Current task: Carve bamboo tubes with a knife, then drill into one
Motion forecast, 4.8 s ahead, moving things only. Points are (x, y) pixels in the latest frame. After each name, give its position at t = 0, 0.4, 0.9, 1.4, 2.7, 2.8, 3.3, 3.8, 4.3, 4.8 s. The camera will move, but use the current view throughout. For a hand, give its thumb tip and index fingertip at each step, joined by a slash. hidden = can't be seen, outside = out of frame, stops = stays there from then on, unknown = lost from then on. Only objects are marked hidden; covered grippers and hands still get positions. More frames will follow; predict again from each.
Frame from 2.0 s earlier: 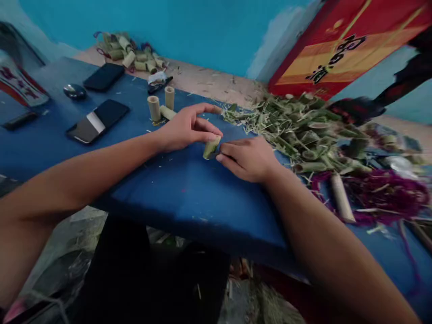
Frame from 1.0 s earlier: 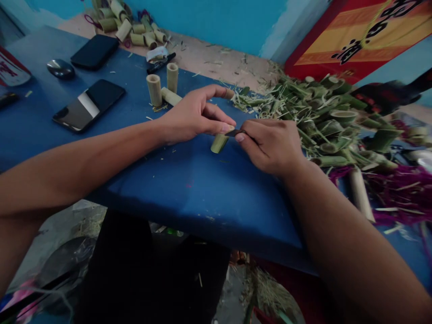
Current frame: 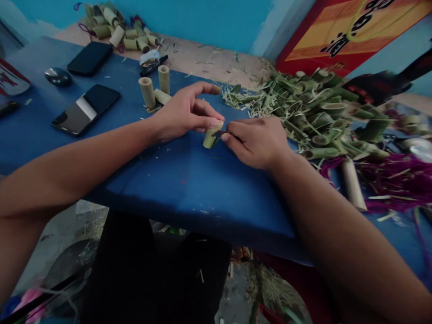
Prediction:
carving knife with red handle: (220, 134) (214, 143) (217, 137) (224, 126) (226, 130) (226, 129) (224, 127) (224, 130) (222, 140) (224, 135)
left hand: (222, 125)/(223, 95) (220, 123)/(218, 94) (221, 122)/(223, 90) (219, 123)/(219, 86) (218, 128)/(222, 93) (218, 126)/(224, 93) (221, 126)/(225, 93) (220, 128)/(223, 96) (221, 127)/(223, 102) (220, 135)/(227, 98)
right hand: (222, 135)/(228, 141) (217, 144)/(224, 148) (221, 137)/(228, 143) (226, 128)/(231, 137) (227, 132)/(233, 140) (227, 131)/(233, 140) (227, 130)/(233, 138) (226, 132)/(230, 140) (221, 144)/(227, 148) (226, 138)/(234, 146)

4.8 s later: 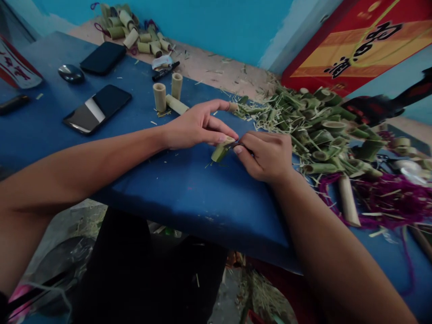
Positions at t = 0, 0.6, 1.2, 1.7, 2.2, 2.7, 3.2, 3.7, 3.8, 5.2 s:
short green bamboo tube: (221, 150) (222, 149) (215, 135) (219, 144) (219, 141) (220, 142) (219, 143) (218, 141) (218, 137) (218, 144)
carving knife with red handle: (233, 144) (228, 152) (223, 157) (228, 141) (226, 146) (223, 149) (229, 139) (222, 151) (219, 152) (229, 147)
left hand: (231, 145)/(239, 109) (232, 144)/(237, 107) (222, 125)/(225, 101) (231, 133)/(231, 105) (228, 132)/(233, 103) (230, 133)/(232, 106) (228, 133)/(230, 106) (226, 131)/(228, 104) (225, 127)/(225, 103) (226, 137)/(225, 115)
right hand: (235, 147)/(241, 155) (227, 156)/(232, 160) (226, 160)/(233, 163) (233, 143)/(236, 150) (230, 148)/(234, 154) (224, 150)/(229, 155) (231, 141)/(234, 148) (221, 154)/(224, 156) (220, 156)/(226, 158) (228, 150)/(233, 153)

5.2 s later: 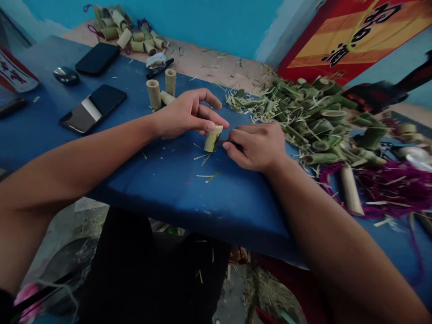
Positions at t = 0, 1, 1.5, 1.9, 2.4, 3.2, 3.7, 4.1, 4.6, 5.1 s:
carving knife with red handle: (225, 141) (229, 134) (230, 135) (228, 133) (225, 137) (215, 152) (223, 135) (223, 135) (217, 146) (222, 139)
left hand: (220, 130)/(219, 109) (220, 135)/(219, 115) (220, 133)/(221, 114) (220, 130)/(219, 112) (223, 133)/(216, 112) (220, 128)/(211, 108) (220, 135)/(229, 98) (221, 137)/(229, 98) (217, 133)/(225, 97) (219, 136)/(225, 104)
right hand: (224, 144)/(230, 148) (230, 136)/(238, 147) (229, 137)/(239, 145) (226, 138)/(238, 143) (225, 140)/(231, 144) (218, 154)/(226, 154) (226, 138)/(227, 141) (226, 137)/(228, 143) (219, 147)/(225, 151) (225, 139)/(231, 146)

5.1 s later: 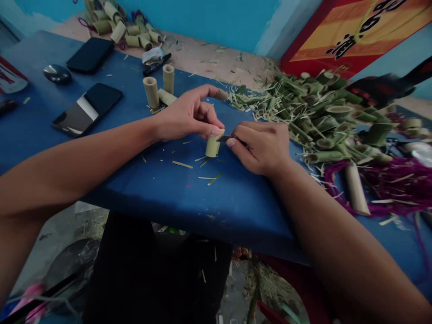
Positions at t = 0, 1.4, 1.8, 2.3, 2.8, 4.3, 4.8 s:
short green bamboo tube: (214, 143) (213, 146) (211, 144) (213, 146) (213, 144) (212, 142) (223, 149)
carving knife with red handle: (225, 139) (220, 148) (222, 149) (226, 138) (218, 152) (230, 141) (262, 107)
left hand: (221, 136)/(227, 101) (224, 142)/(230, 99) (218, 138)/(224, 102) (219, 140)/(227, 105) (219, 139)/(228, 109) (212, 135)/(225, 100) (224, 156)/(240, 119)
right hand: (227, 139)/(234, 146) (220, 153)/(227, 156) (222, 154)/(231, 158) (227, 141)/(232, 148) (219, 151)/(227, 155) (228, 144)/(241, 148) (266, 119)/(247, 114)

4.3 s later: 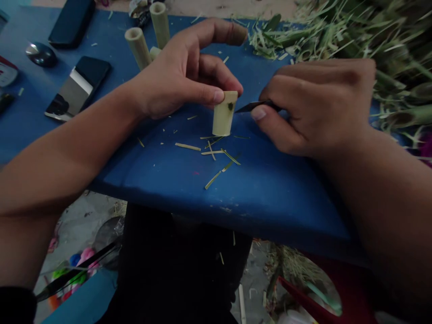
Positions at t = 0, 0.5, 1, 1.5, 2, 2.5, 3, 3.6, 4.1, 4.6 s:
short green bamboo tube: (224, 113) (240, 121) (243, 41) (245, 55) (244, 58) (249, 24) (254, 31) (258, 35) (277, 18) hidden
carving knife with red handle: (251, 107) (317, 24) (267, 59) (252, 72) (259, 67) (248, 51) (262, 46) (269, 40) hidden hidden
left hand: (223, 102)/(242, 41) (242, 130)/(267, 69) (261, 14)/(256, 38) (249, 40)/(250, 69) (250, 42)/(247, 73) outside/(232, 55) (243, 11)/(248, 50) (256, 9)/(280, 27) (275, 18)/(288, 10) unknown
right hand: (248, 111)/(269, 117) (328, 45)/(282, 54) (279, 66)/(253, 79) (257, 83)/(259, 97) (279, 62)/(277, 81) (243, 64)/(243, 87) (266, 57)/(259, 83) (283, 43)/(274, 75) unknown

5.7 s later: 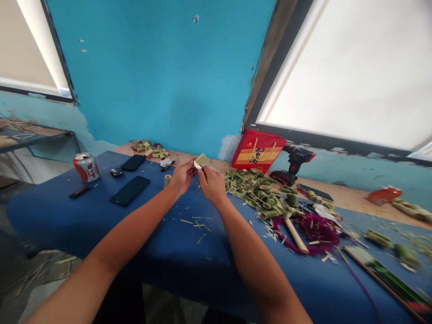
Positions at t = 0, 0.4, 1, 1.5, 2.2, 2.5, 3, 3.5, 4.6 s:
short green bamboo tube: (200, 161) (204, 162) (202, 161) (200, 165) (202, 164) (199, 165) (194, 167) (193, 168) (194, 171)
carving knife with red handle: (198, 167) (203, 166) (202, 167) (199, 169) (219, 161) (217, 166) (205, 169) (197, 172) (201, 173)
left hand: (196, 160)/(196, 160) (198, 163)/(197, 162) (196, 162)/(196, 161) (195, 164)/(193, 164) (196, 163)/(196, 161) (194, 169)/(199, 161) (204, 172)/(200, 170) (202, 167)/(194, 178) (198, 175)/(192, 180)
right hand: (199, 170)/(200, 173) (205, 168)/(207, 172) (203, 170)/(203, 176) (201, 172)/(202, 178) (222, 166)/(219, 173) (220, 161)/(215, 170) (209, 171)/(208, 178) (203, 172)/(200, 177) (205, 171)/(201, 179)

